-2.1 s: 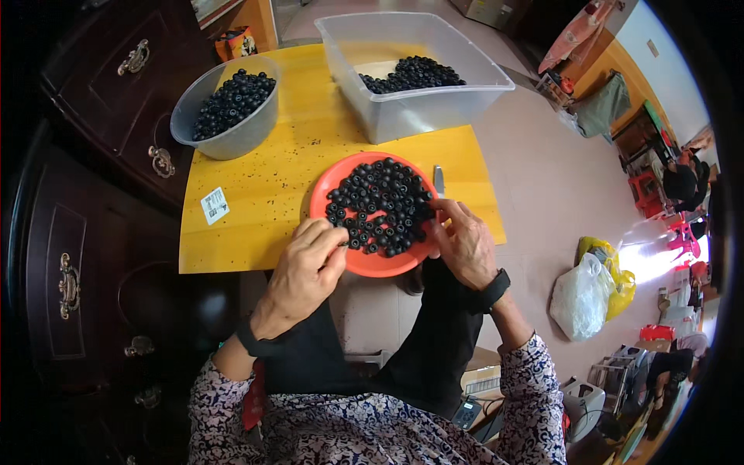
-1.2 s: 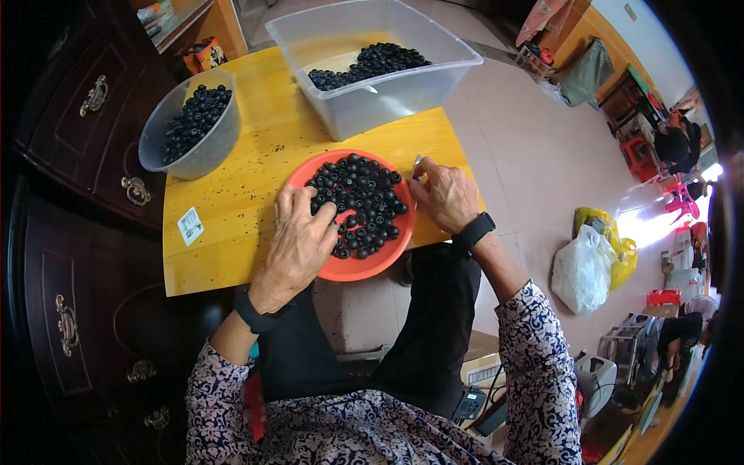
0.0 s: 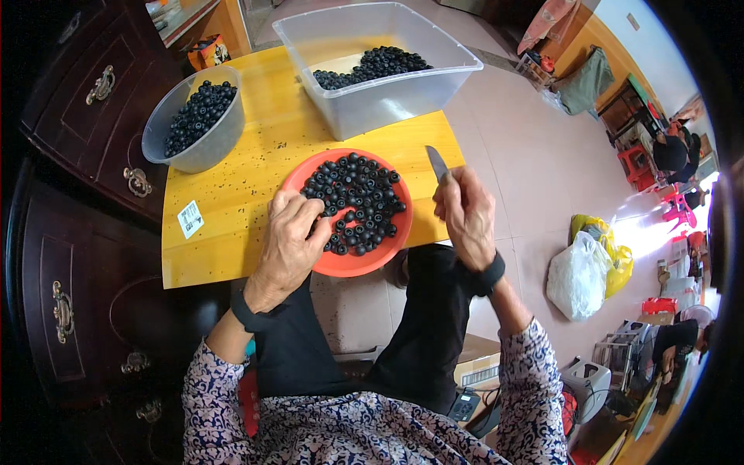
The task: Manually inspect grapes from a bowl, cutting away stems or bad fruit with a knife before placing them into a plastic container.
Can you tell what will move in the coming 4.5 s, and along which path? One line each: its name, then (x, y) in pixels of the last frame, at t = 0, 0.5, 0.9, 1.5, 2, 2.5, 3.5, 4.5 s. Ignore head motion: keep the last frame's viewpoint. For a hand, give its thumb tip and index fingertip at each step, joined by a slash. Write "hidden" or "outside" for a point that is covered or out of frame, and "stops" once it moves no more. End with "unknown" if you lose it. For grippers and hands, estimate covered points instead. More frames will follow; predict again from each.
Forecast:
small knife with pale pink handle: (449, 185) (404, 296) (402, 314) (400, 320) (418, 337) (422, 358) (423, 348) (424, 347)
dark round grape: hidden (367, 294) (366, 308) (370, 314) (375, 322) (401, 334) (407, 333) (408, 331)
left hand: (324, 223)/(322, 215) (355, 303)/(359, 289) (362, 316)/(367, 297) (362, 321)/(371, 301) (371, 330)/(379, 314) (398, 343)/(406, 325) (406, 339)/(410, 325) (405, 339)/(408, 325)
right hand: (446, 181)/(442, 190) (381, 289)/(377, 292) (379, 309)/(377, 308) (382, 310)/(377, 314) (403, 339)/(404, 317) (409, 347)/(419, 340) (406, 339)/(421, 337) (406, 338)/(422, 337)

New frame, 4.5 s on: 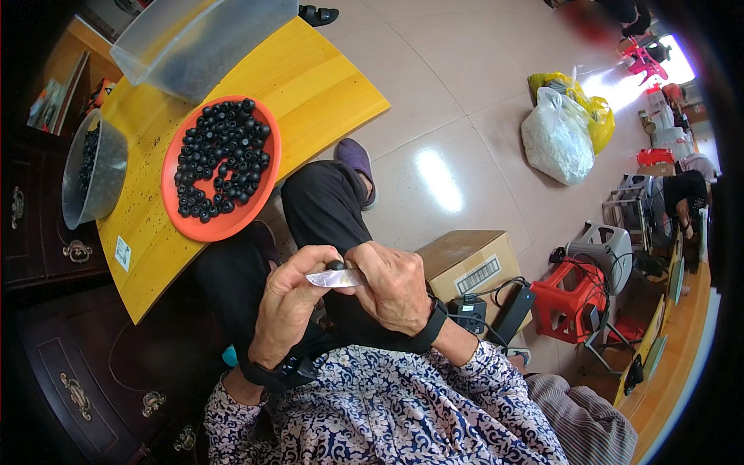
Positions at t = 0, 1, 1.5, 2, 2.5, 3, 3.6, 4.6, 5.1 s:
small knife with pale pink handle: (363, 278) (411, 248) (385, 251) (374, 244) (355, 232) (364, 234) (334, 242) (357, 239) (361, 231)
dark round grape: (336, 266) (342, 269) (345, 275) (340, 295) hidden hidden hidden hidden hidden
dark round grape: hidden hidden hidden hidden hidden hidden (287, 252) (309, 256) (313, 251)
left hand: (332, 278)/(337, 258) (339, 276)/(350, 262) (340, 279)/(350, 264) (322, 296)/(333, 279) (75, 173)/(75, 162) (221, 184)/(216, 178) (282, 263)/(277, 235) (306, 268)/(304, 245) (306, 262)/(306, 236)
right hand: (343, 273)/(360, 265) (383, 245)/(376, 244) (353, 263)/(350, 249) (341, 248)/(340, 246) (331, 231)/(331, 238) (341, 234)/(340, 240) (298, 256)/(298, 246) (322, 243)/(318, 246) (325, 238)/(319, 239)

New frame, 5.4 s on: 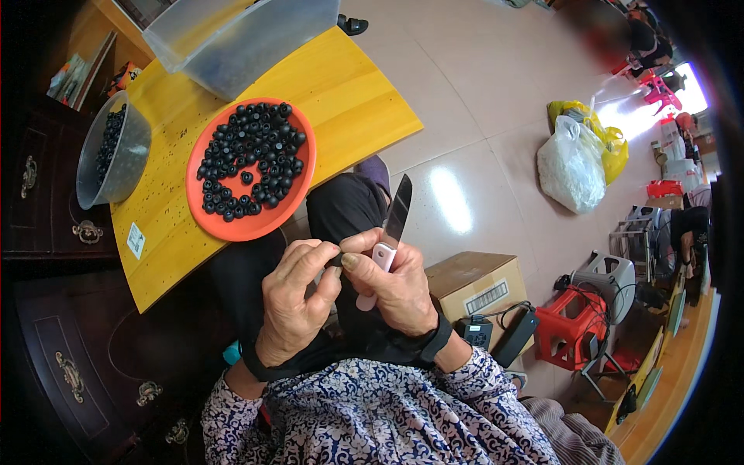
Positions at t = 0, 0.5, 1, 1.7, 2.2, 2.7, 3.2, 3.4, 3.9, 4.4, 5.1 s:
small knife with pale pink handle: (386, 248) (391, 247) (393, 262) (380, 282) (379, 279) (386, 251) (403, 270) (399, 265) (384, 253) (372, 254) (376, 265)
dark round grape: (337, 259) (340, 258) (341, 263) (355, 265) (358, 263) (359, 274) (358, 267) (355, 264) (315, 256) hidden hidden
left hand: (329, 268)/(333, 244) (334, 267)/(337, 244) (339, 272)/(343, 252) (354, 278)/(357, 254) (358, 276)/(359, 257) (358, 280)/(362, 264) (356, 275)/(361, 257) (355, 272)/(360, 250) (304, 262)/(308, 247) (97, 145)/(96, 130) (243, 194)/(251, 176)
right hand: (349, 255)/(343, 254) (352, 256)/(347, 252) (371, 263)/(366, 246) (363, 277)/(368, 259) (364, 273)/(369, 257) (383, 254)/(385, 243) (370, 266)/(365, 275) (362, 263)/(363, 273) (363, 244)/(358, 259) (355, 241)/(351, 257) (353, 252)/(345, 265)

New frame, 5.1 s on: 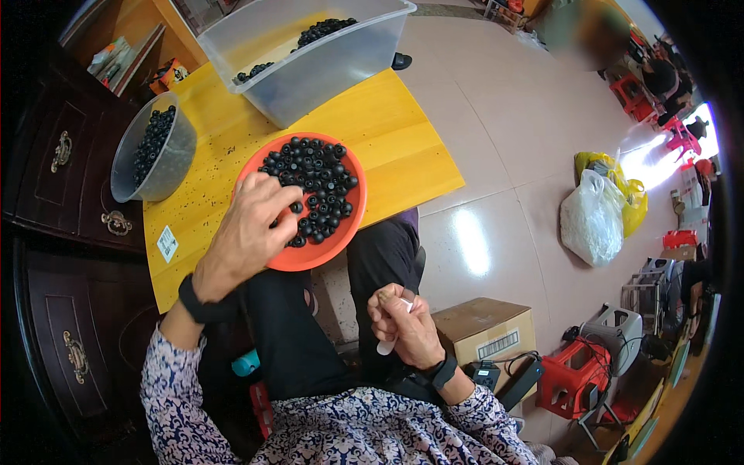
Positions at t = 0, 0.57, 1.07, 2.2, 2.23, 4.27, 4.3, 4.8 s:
small knife with pale pink handle: (405, 306) (409, 303) (420, 304) (400, 319) (399, 319) (412, 289) (413, 289) (407, 279)
dark round grape: (296, 207) (365, 303) (368, 303) (384, 304) (384, 305) hidden hidden hidden
left hand: (288, 224)/(298, 208) (361, 314)/(364, 293) (367, 309)/(370, 294) (377, 307)/(387, 293) (377, 307)/(387, 293) (387, 292)/(393, 277) (388, 292)/(394, 277) (368, 289)/(376, 269)
right hand: (385, 292)/(376, 303) (372, 303)/(372, 302) (387, 299)/(377, 303) (392, 313)/(397, 305) (392, 313)/(397, 305) (391, 300)/(396, 291) (392, 299)/(397, 291) (387, 280)/(393, 281)

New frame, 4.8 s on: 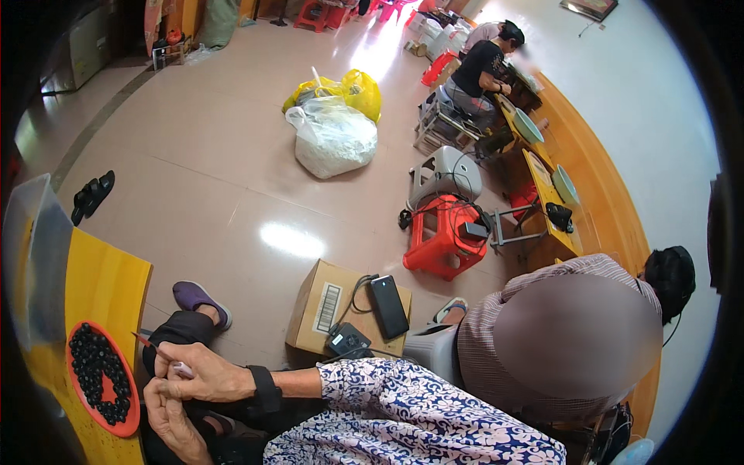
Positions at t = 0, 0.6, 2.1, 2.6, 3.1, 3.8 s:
small knife with pale pink handle: (174, 365) (186, 364) (197, 354) (187, 380) (188, 382) (184, 387)
left hand: (169, 393)/(165, 375) (147, 438)/(143, 424) (116, 397)/(109, 390) (176, 420)/(160, 404) (176, 415)/(170, 408) (180, 418)/(166, 406)
right hand: (163, 379)/(171, 375) (167, 371)/(166, 374) (185, 362)/(180, 365) (176, 396)/(173, 395) (172, 400)/(175, 403) (171, 405)/(180, 408)

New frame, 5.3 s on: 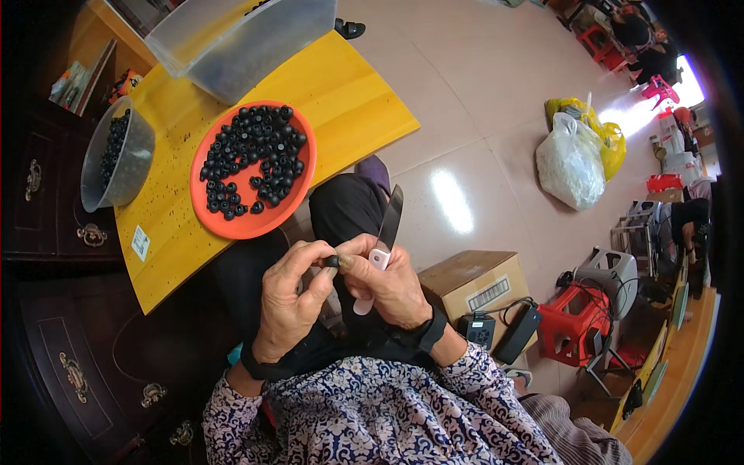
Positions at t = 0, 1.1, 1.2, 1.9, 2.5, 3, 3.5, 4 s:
small knife with pale pink handle: (381, 252) (398, 259) (396, 259) (386, 264) (363, 276) (363, 274) (415, 227) (387, 262)
dark round grape: (331, 263) (339, 262) (340, 262) (337, 260) (340, 261) (340, 261) (346, 279) (339, 265)
left hand: (328, 272)/(330, 251) (336, 270)/(337, 250) (336, 270)/(338, 250) (336, 268)/(340, 247) (339, 272)/(340, 252) (338, 273)/(340, 253) (343, 287)/(349, 270) (336, 272)/(342, 259)
right hand: (343, 256)/(337, 258) (366, 256)/(360, 259) (363, 257)/(357, 260) (362, 262)/(360, 255) (358, 275)/(360, 265) (358, 273)/(359, 263) (397, 232)/(387, 228) (348, 265)/(350, 271)

